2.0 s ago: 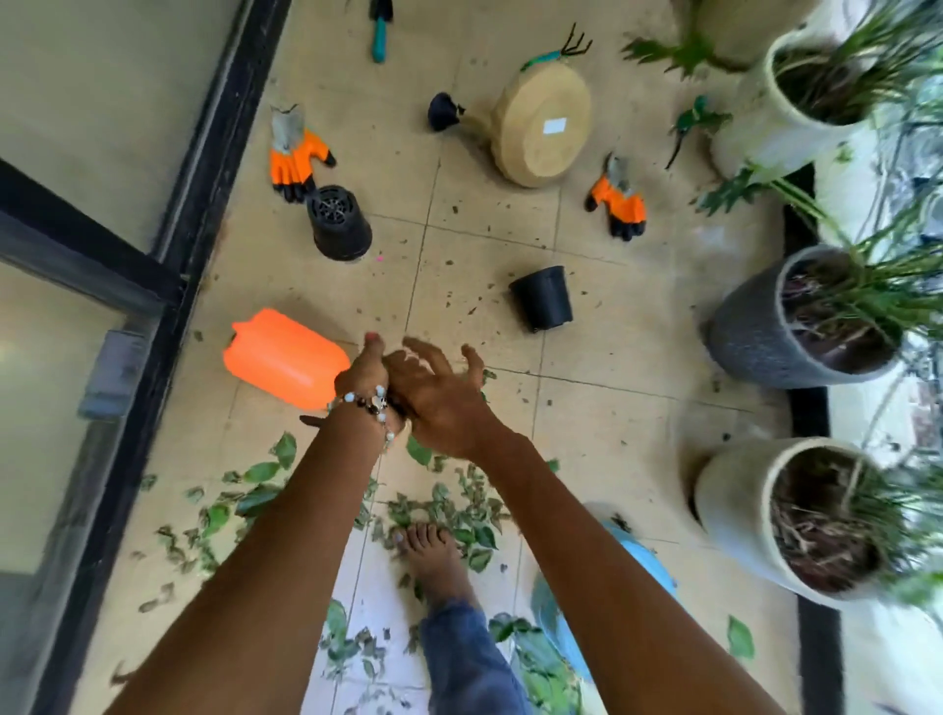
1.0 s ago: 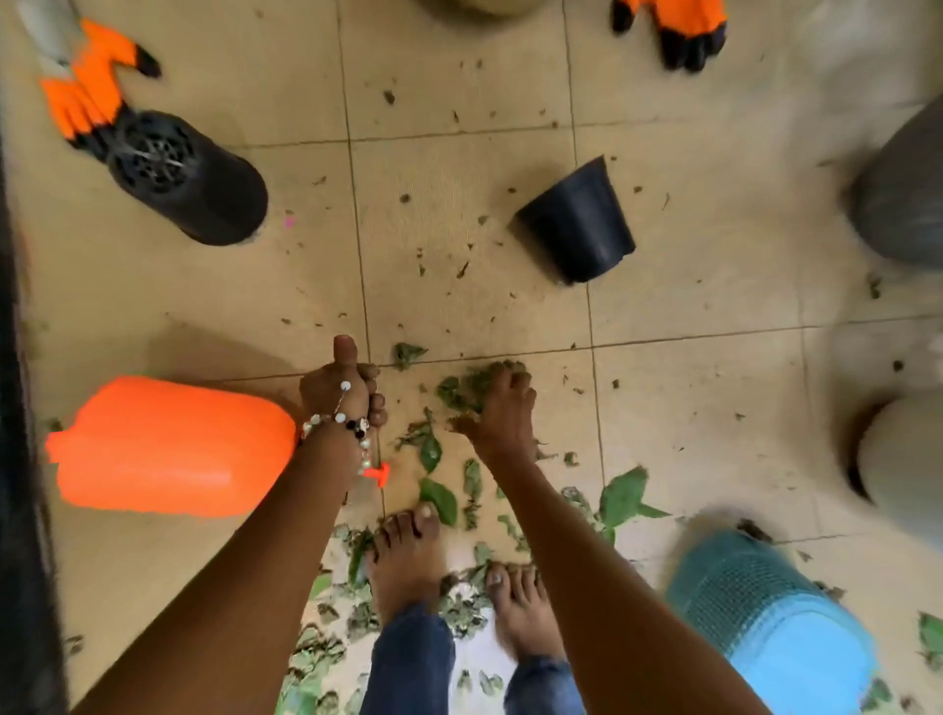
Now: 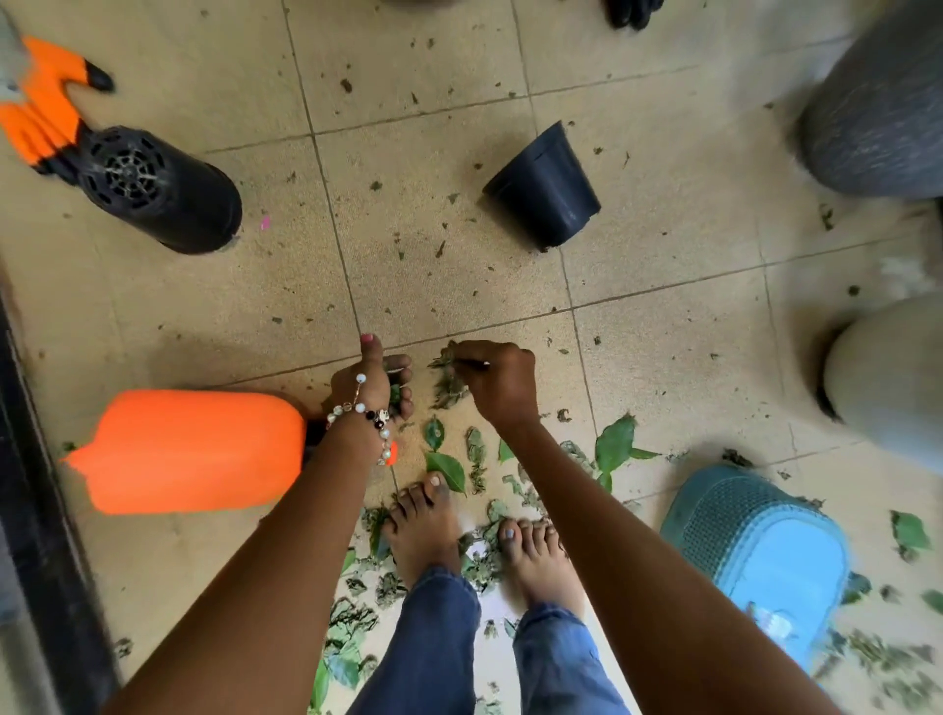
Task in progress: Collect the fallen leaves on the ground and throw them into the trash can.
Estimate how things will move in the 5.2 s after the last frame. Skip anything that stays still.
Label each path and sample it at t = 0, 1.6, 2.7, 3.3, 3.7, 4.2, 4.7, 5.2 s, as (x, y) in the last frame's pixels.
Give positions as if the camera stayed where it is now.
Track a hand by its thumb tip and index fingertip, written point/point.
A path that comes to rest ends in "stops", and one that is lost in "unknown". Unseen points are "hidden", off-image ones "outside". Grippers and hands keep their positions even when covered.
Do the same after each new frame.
bunch of green and dried leaves: (396, 394) hidden hidden (235, 709) (245, 551) (240, 547) (270, 548) (225, 557)

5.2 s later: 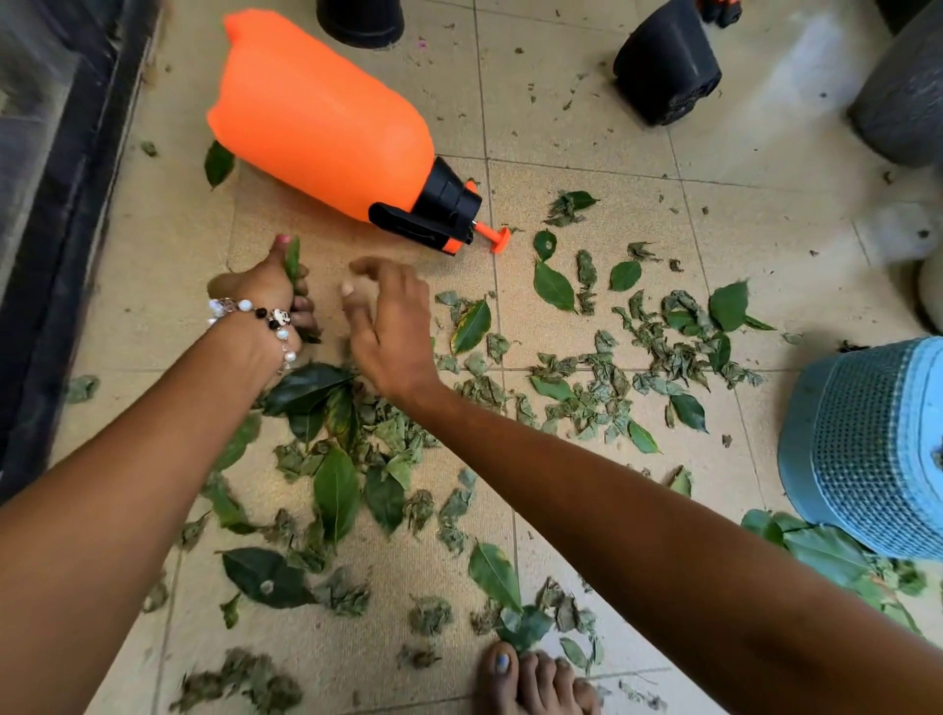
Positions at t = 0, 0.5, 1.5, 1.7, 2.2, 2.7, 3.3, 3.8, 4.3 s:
bunch of green and dried leaves: (295, 276) (198, 279) (129, 315) (117, 342) (112, 368) (81, 341) (97, 331) (236, 312) (352, 304)
left hand: (290, 231)/(306, 268) (197, 233)/(199, 273) (145, 268)/(138, 311) (135, 294)/(126, 337) (120, 324)/(121, 365) (83, 286)/(91, 330) (101, 279)/(107, 323) (243, 265)/(245, 300) (365, 261)/(363, 292)
right hand: (346, 290)/(354, 275) (260, 488)/(222, 462) (105, 635)/(74, 617) outside outside/(149, 672) (160, 564)/(148, 497) (185, 403)/(172, 363) (240, 496)/(214, 458) (479, 363)/(474, 338)

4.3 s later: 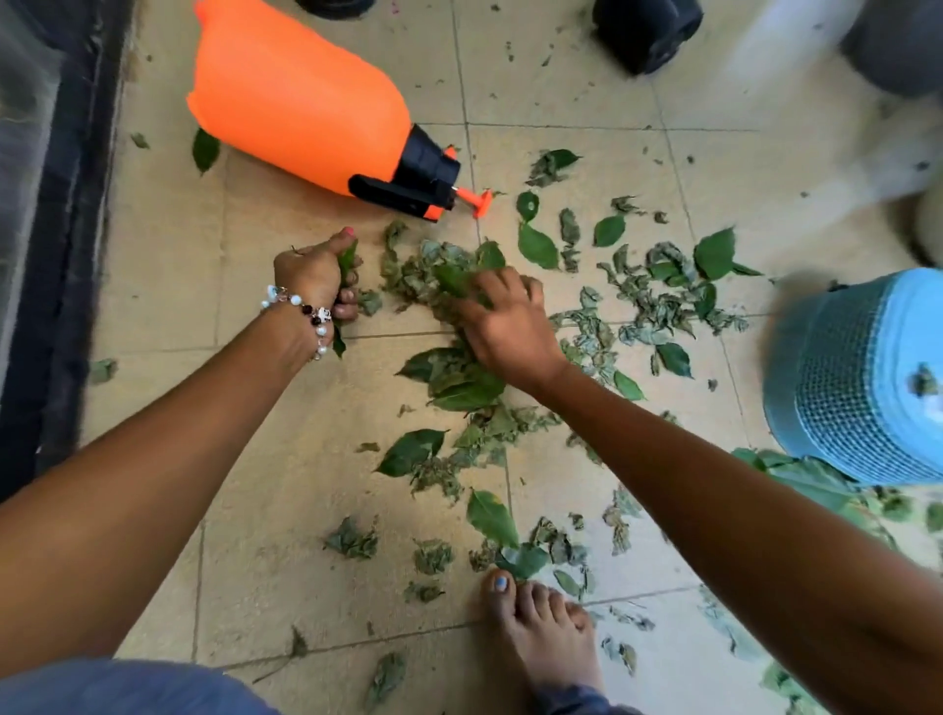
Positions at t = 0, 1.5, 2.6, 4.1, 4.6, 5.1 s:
bunch of green and dried leaves: (346, 273) (457, 252) (362, 272) (149, 210) (286, 218) (483, 178)
left hand: (355, 231)/(355, 260) (473, 207)/(463, 224) (375, 232)/(373, 243) (116, 147)/(144, 176) (298, 152)/(293, 177) (499, 116)/(500, 145)
right hand: (472, 324)/(466, 301) (489, 371)/(526, 313) (469, 288)/(448, 286) (215, 193)/(205, 161) (361, 248)/(350, 230) (604, 209)/(602, 198)

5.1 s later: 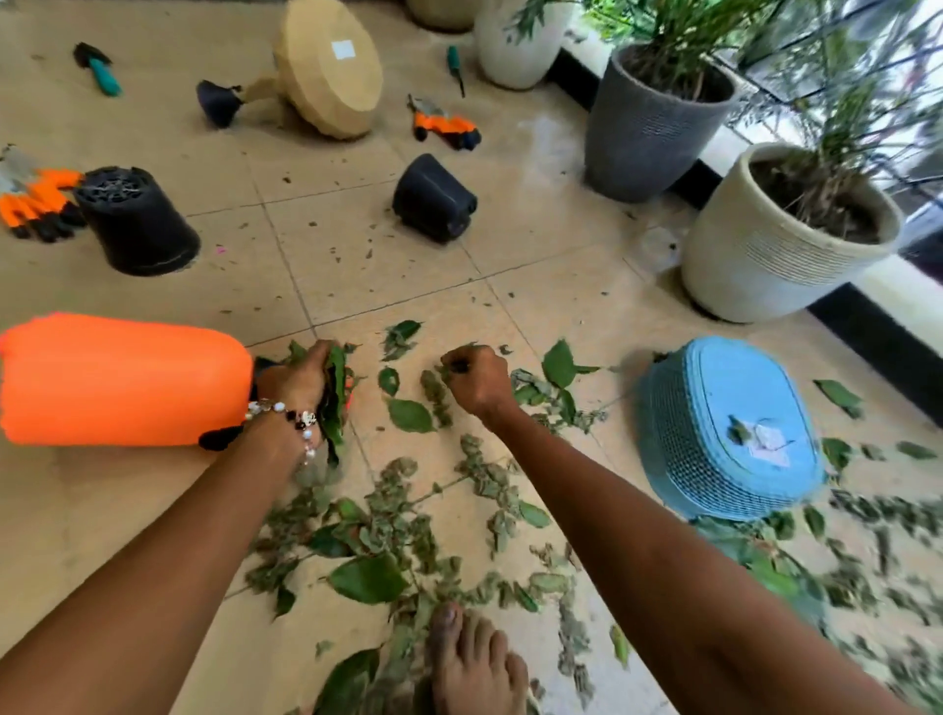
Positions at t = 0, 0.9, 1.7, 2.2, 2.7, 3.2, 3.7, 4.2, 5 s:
bunch of green and dried leaves: (333, 392) (378, 378) (382, 378) (404, 384) (470, 213) hidden hidden hidden hidden
left hand: (330, 339)/(338, 362) (375, 325)/(372, 350) (380, 327)/(367, 356) (390, 337)/(384, 363) (446, 155)/(460, 166) unknown
right hand: (450, 375)/(446, 363) (417, 423)/(407, 390) (435, 408)/(423, 377) (447, 365)/(446, 351) (494, 136)/(479, 123) unknown

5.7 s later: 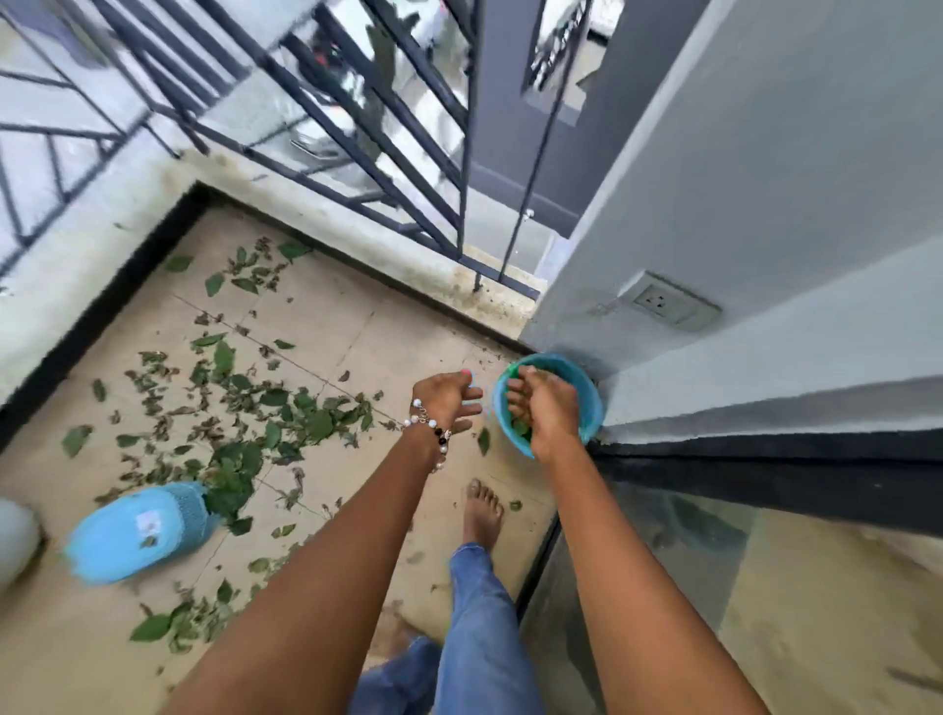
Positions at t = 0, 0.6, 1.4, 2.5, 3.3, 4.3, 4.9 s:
small handful of green and dried leaves: hidden hidden hidden (96, 686) (166, 631) (183, 708) (195, 677)
left hand: (472, 375)/(476, 382) outside outside outside/(164, 711) (138, 697)/(147, 692) outside (162, 685)/(174, 685)
right hand: (521, 371)/(515, 374) (110, 412)/(87, 433) outside (140, 651)/(136, 639) (164, 634)/(165, 637) (188, 654)/(174, 668) (212, 627)/(202, 641)

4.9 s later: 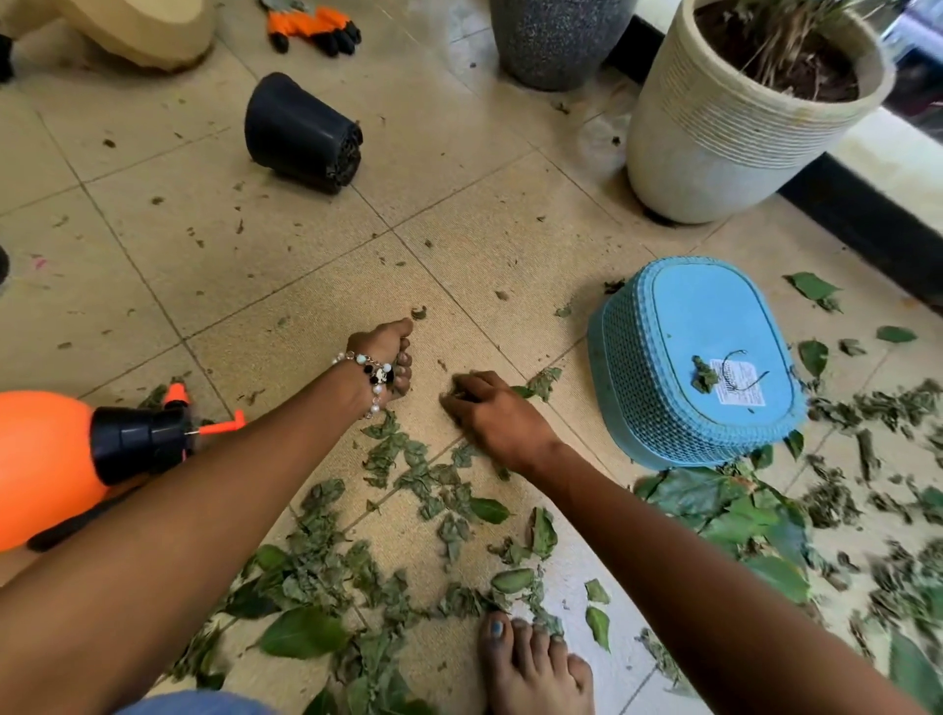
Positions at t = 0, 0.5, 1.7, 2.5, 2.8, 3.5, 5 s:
small handful of green and dried leaves: (395, 369) (474, 375) (441, 365) (451, 392) (468, 366) (361, 352) (347, 359)
left hand: (413, 325)/(405, 345) (473, 303)/(493, 353) (456, 335)/(452, 350) (471, 350)/(477, 379) (465, 299)/(492, 355) (346, 304)/(358, 326) (338, 299)/(356, 325)
right hand: (462, 416)/(445, 391) (485, 352)/(474, 337) (474, 389)/(469, 354) (507, 410)/(502, 405) (478, 352)/(472, 340) (472, 303)/(478, 289) (371, 429)/(369, 386)

